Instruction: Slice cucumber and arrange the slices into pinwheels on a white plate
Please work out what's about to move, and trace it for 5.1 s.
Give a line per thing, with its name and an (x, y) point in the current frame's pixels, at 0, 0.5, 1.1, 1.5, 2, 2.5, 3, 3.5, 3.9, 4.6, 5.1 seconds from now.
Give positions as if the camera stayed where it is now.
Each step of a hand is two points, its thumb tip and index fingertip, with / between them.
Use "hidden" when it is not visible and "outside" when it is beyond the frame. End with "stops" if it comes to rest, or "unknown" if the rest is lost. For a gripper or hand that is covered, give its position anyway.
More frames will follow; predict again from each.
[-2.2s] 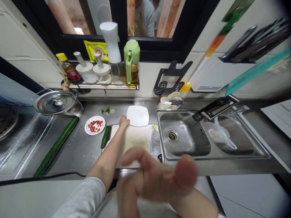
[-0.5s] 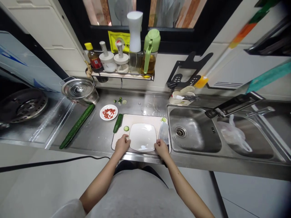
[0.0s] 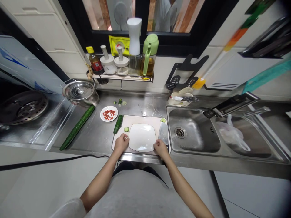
thin cucumber slice: (126, 129) (127, 129) (129, 129) (144, 139) (143, 137) (143, 134) (142, 132) (142, 128) stops
left hand: (127, 139)/(127, 137) (126, 130)/(125, 128) (130, 130)/(129, 131) (144, 140)/(143, 140) (142, 136)/(140, 139) (144, 132)/(142, 134) (143, 132)/(141, 130) (141, 128)/(141, 126) (140, 127)/(141, 124) (141, 128)/(141, 126) (125, 129)/(125, 128)
right hand: (155, 145)/(155, 143) (157, 142)/(156, 139) (157, 140)/(155, 140) (145, 138)/(144, 140) (145, 135)/(144, 138) (145, 133)/(144, 135) (144, 132)/(143, 133) (144, 128)/(144, 129) (145, 129)/(144, 128) (144, 131)/(144, 131) (159, 134)/(158, 132)

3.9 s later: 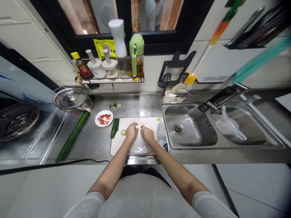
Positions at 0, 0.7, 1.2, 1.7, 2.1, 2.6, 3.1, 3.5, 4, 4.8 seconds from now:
thin cucumber slice: hidden hidden (124, 132) (123, 131) (125, 132) (136, 135) (138, 133) (138, 132) (141, 134) (139, 129)
left hand: (137, 129)/(138, 125) (138, 129)/(138, 127) (121, 132)/(122, 131) (123, 133)/(123, 131) (125, 131)/(124, 131) (137, 134)/(135, 132) (137, 131)/(137, 129) (138, 133)/(135, 127) (139, 133)/(137, 126) (137, 130)/(137, 128)
right hand: (142, 129)/(141, 128) (141, 132)/(141, 132) (156, 134)/(155, 132) (156, 138)/(154, 137) (154, 139)/(153, 138) (138, 133)/(138, 134) (140, 132)/(140, 133) (141, 133)/(141, 135) (142, 133)/(142, 135) (142, 128)/(141, 128)

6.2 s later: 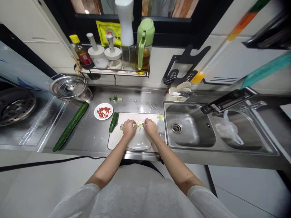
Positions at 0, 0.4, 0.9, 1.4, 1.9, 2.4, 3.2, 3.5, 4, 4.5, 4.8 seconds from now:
thin cucumber slice: hidden hidden (123, 127) (123, 127) (122, 127) (123, 127) (127, 129) (135, 133) (136, 130) (138, 129) (139, 129)
left hand: (136, 125)/(136, 124) (137, 125)/(136, 125) (121, 122)/(121, 121) (121, 128)/(121, 125) (120, 127)/(122, 126) (121, 127)/(122, 127) (126, 128)/(126, 126) (135, 132)/(134, 127) (135, 128)/(136, 127) (138, 130)/(135, 123) (139, 130)/(136, 122)
right hand: (143, 123)/(145, 123) (144, 125)/(145, 124) (157, 124)/(157, 126) (159, 134)/(158, 135) (157, 135)/(156, 137) (156, 136)/(155, 137) (149, 134)/(148, 136) (137, 130)/(137, 131) (139, 129)/(138, 130) (140, 130)/(139, 131) (141, 130)/(140, 131)

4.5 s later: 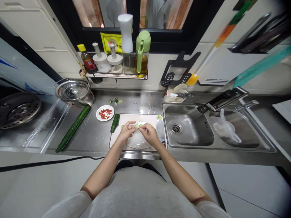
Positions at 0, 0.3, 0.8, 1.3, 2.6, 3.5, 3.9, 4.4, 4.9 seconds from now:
thin cucumber slice: (139, 127) (140, 127) (146, 134) stops
left hand: (139, 128)/(136, 122) (140, 128)/(137, 121) (146, 133)/(145, 127) (147, 134)/(148, 130) (146, 133)/(147, 132) (146, 134)/(146, 132) (146, 134)/(146, 132) (131, 129)/(131, 128) (120, 129)/(120, 127)
right hand: (140, 128)/(140, 130) (141, 128)/(141, 130) (148, 134)/(147, 136) (150, 135)/(150, 136) (148, 138)/(148, 136) (148, 137)/(148, 138) (151, 135)/(150, 132) (161, 133)/(160, 130) (160, 133)/(160, 130)

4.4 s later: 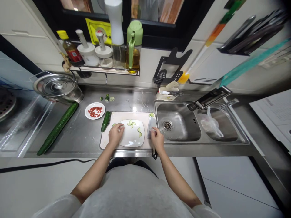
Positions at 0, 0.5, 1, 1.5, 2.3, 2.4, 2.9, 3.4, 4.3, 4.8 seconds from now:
thin cucumber slice: hidden (115, 125) (115, 125) (115, 126) (116, 126) (115, 125) (116, 126) (112, 123) (128, 127) (132, 131)
left hand: (123, 127)/(123, 125) (112, 127)/(111, 125) (115, 126)/(113, 125) (114, 126)/(114, 126) (115, 123)/(114, 124) (114, 123)/(113, 123) (113, 125)/(114, 125) (111, 123)/(111, 123) (126, 125)/(126, 126) (131, 128)/(130, 126)
right hand: (153, 130)/(152, 127) (152, 130)/(152, 128) (150, 132)/(149, 129) (149, 132)/(148, 130) (146, 130)/(145, 129) (143, 128)/(142, 128) (139, 129)/(138, 130) (140, 130)/(139, 130) (131, 127)/(132, 128) (135, 130)/(135, 131)

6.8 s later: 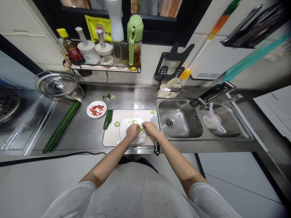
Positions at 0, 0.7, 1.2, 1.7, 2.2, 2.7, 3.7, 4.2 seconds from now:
thin cucumber slice: (117, 124) (117, 124) (117, 124) (117, 124) (117, 124) (117, 124) (118, 124) (124, 133)
left hand: (140, 129)/(140, 130) (140, 128)/(139, 128) (141, 128)/(139, 128) (133, 126)/(132, 125) (117, 125)/(116, 122) (117, 125)/(117, 123) (118, 125)/(117, 124) (125, 129)/(124, 127)
right hand: (144, 127)/(143, 128) (147, 127)/(147, 127) (145, 128)/(146, 127) (150, 127)/(149, 127) (152, 130)/(152, 131) (151, 133)/(150, 133) (150, 138)/(148, 138) (136, 132)/(135, 132)

